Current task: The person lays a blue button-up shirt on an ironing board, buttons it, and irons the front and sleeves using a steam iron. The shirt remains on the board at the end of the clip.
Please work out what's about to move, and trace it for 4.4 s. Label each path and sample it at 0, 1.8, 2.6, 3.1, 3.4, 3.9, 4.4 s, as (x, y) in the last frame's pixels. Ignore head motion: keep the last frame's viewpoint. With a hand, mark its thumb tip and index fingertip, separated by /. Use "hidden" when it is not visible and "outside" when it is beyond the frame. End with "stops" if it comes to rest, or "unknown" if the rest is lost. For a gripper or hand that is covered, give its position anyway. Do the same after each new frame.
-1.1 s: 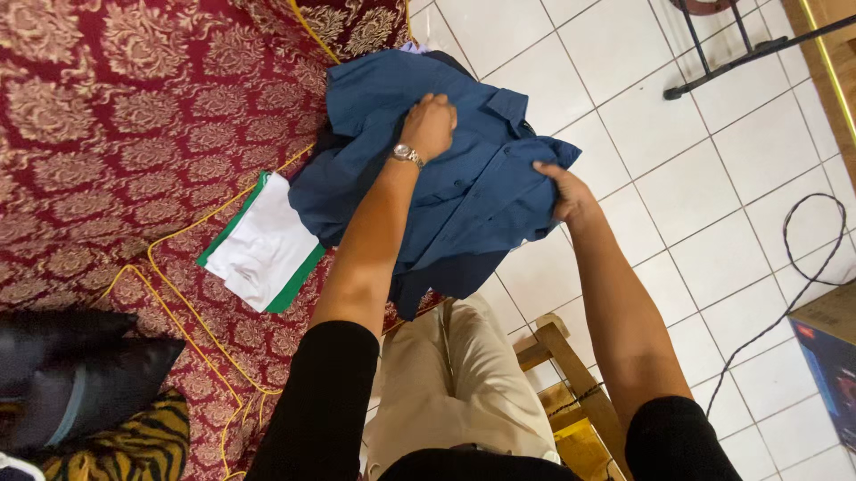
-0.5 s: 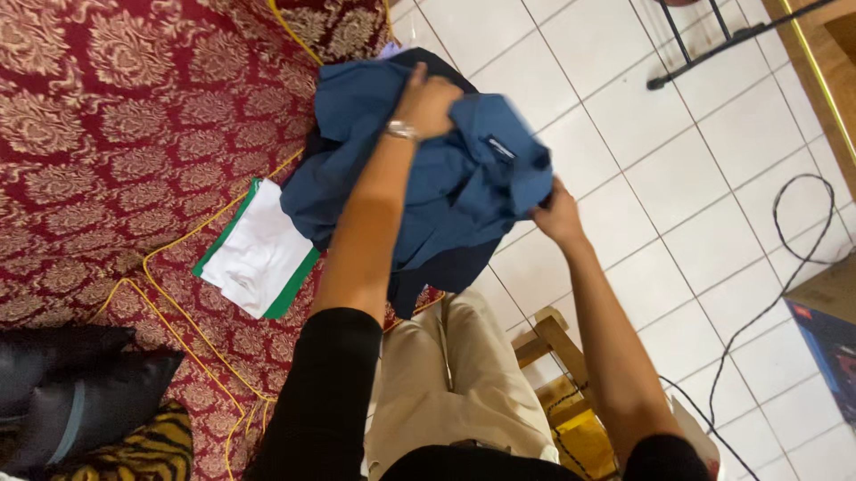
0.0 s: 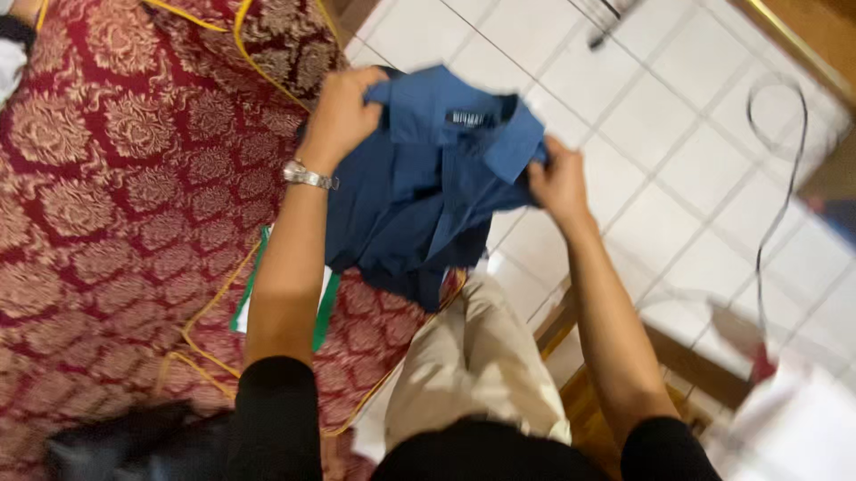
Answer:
blue button-up shirt: (421, 180) (732, 361) (825, 384) (823, 349) outside (800, 366) outside
left hand: (374, 96)/(386, 81) outside (733, 221)/(746, 192) unknown
right hand: (536, 158)/(532, 143) outside outside outside outside outside outside

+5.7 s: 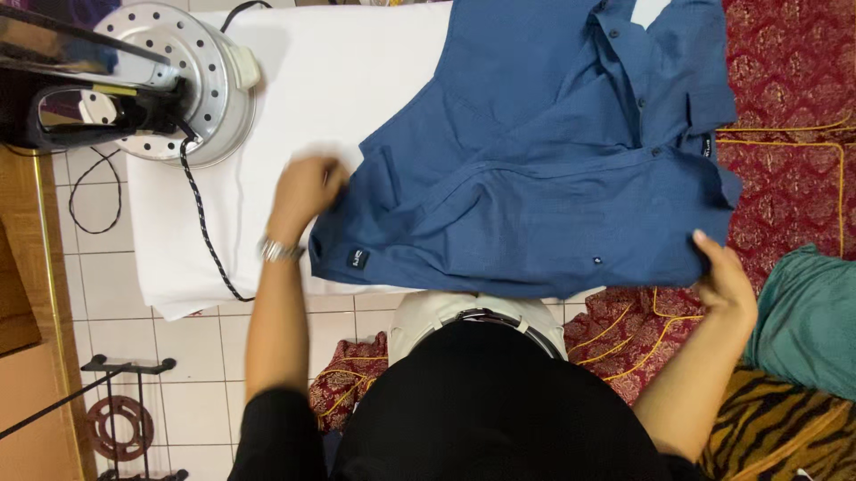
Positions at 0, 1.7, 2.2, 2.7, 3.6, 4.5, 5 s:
blue button-up shirt: (542, 174) (491, 70) (391, 50) (449, 42) (477, 116) stops
left hand: (351, 180)/(343, 178) (237, 52)/(235, 60) (220, 97)/(220, 104) (229, 81)/(227, 81) (257, 208)/(261, 214) (299, 63)/(299, 62) (363, 55)/(352, 28)
right hand: (693, 237)/(689, 232) (740, 33)/(741, 30) (647, 36)/(638, 35) outside (670, 259)/(654, 253) (669, 130)/(691, 129) (630, 72)/(673, 64)

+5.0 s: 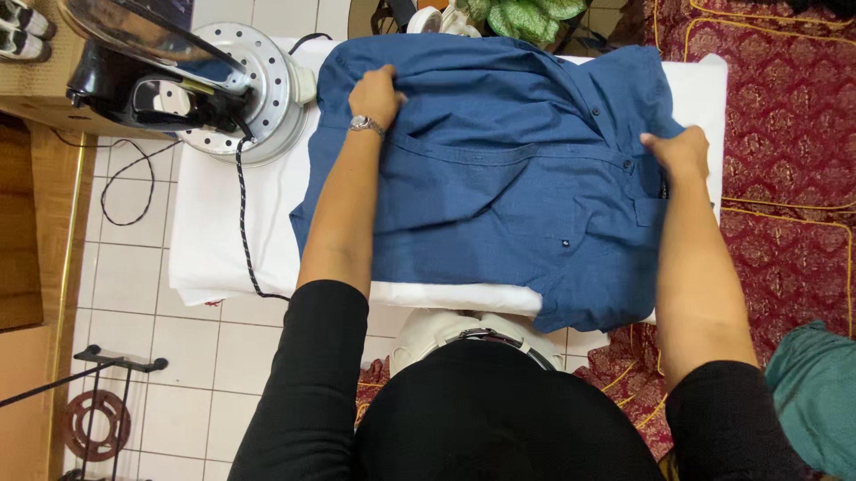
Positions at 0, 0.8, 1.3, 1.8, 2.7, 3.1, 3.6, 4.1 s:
blue button-up shirt: (502, 167) (490, 168) (497, 167) (501, 176) (505, 190) (504, 186) (497, 184) (507, 186)
left hand: (400, 99)/(393, 75) (330, 150)/(291, 139) (315, 219)/(286, 227) (318, 233)/(289, 229) (497, 76)/(526, 60) (432, 34)/(433, 33) (372, 55)/(350, 46) (347, 54)/(348, 48)
right hand: (643, 139)/(684, 137) (675, 162)/(705, 158) (663, 227)/(693, 235) (675, 234)/(748, 223) (578, 90)/(570, 67) (599, 120)/(594, 102) (540, 90)/(531, 85) (630, 70)/(632, 58)

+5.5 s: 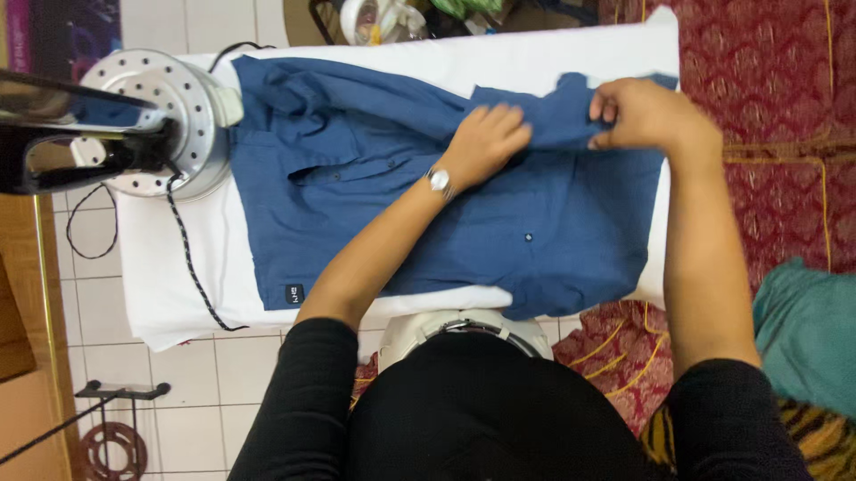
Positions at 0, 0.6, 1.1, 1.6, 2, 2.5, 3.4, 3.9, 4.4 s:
blue button-up shirt: (461, 200) (459, 200) (451, 174) (480, 182) (462, 178) stops
left hand: (518, 143)/(521, 133) (492, 115)/(476, 99) (368, 13)/(356, 9) (273, 120)/(263, 83) (426, 152)/(434, 142) (473, 133)/(468, 128) (513, 126)/(509, 119) (515, 121)/(512, 118) (517, 123)/(510, 125)
right hand: (596, 139)/(598, 122) (568, 144)/(588, 134) (607, 45)/(630, 22) (643, 84)/(672, 70) (500, 161)/(491, 146) (488, 157)/(491, 154) (512, 158)/(512, 150) (529, 144)/(531, 136) (528, 143)/(529, 135)

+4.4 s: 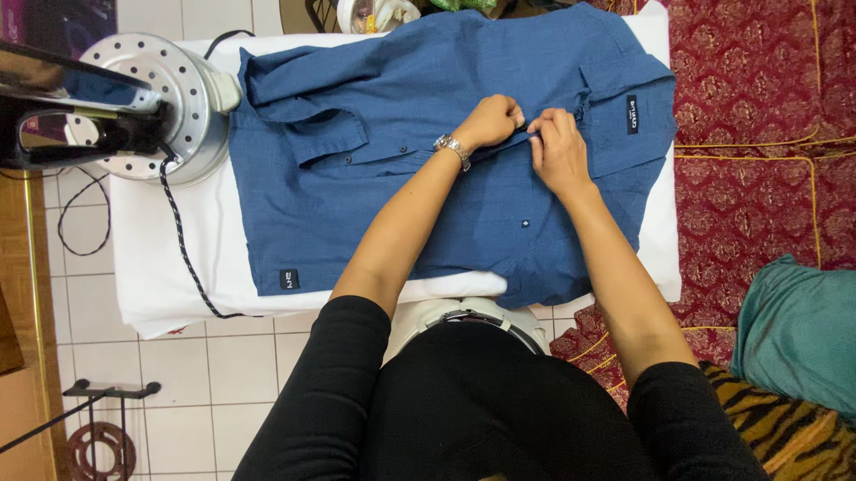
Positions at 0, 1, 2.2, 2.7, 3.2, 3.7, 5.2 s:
left hand: (521, 119)/(514, 120) (526, 119)/(516, 125) (510, 130)/(512, 126) (513, 123)/(511, 122) (515, 133)/(516, 134) (511, 149)/(505, 144) (459, 141)/(454, 141)
right hand: (533, 138)/(535, 129) (531, 135)/(536, 128) (524, 135)/(523, 126) (524, 136)/(524, 129) (525, 142)/(527, 134) (520, 147)/(528, 135) (466, 154)/(470, 147)

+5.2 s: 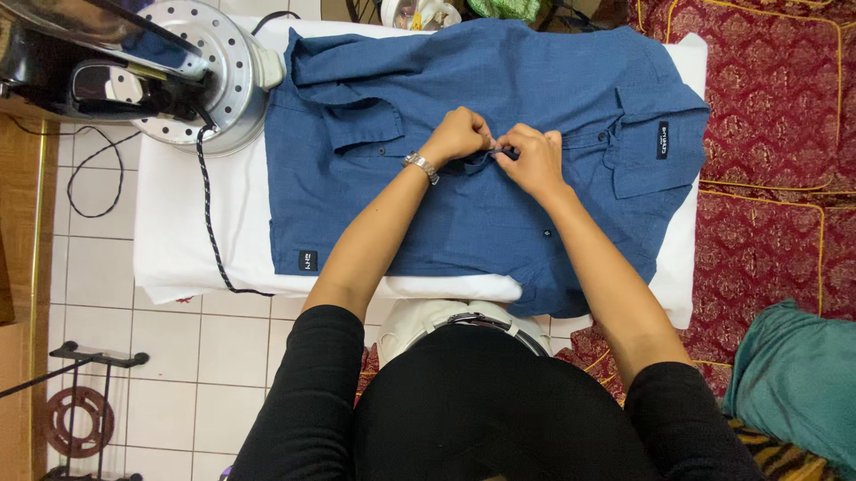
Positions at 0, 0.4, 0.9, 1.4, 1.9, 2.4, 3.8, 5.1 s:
left hand: (491, 142)/(485, 142) (491, 138)/(485, 139) (488, 146)/(489, 137) (486, 141)/(485, 137) (488, 150)/(483, 143) (424, 146)/(422, 141) (438, 139)/(438, 138) (437, 161)/(436, 156)
right hand: (497, 155)/(502, 149) (499, 151)/(503, 147) (496, 147)/(498, 140) (500, 144)/(499, 138) (496, 151)/(498, 146) (483, 157)/(483, 148) (446, 151)/(452, 141) (449, 172)/(450, 169)

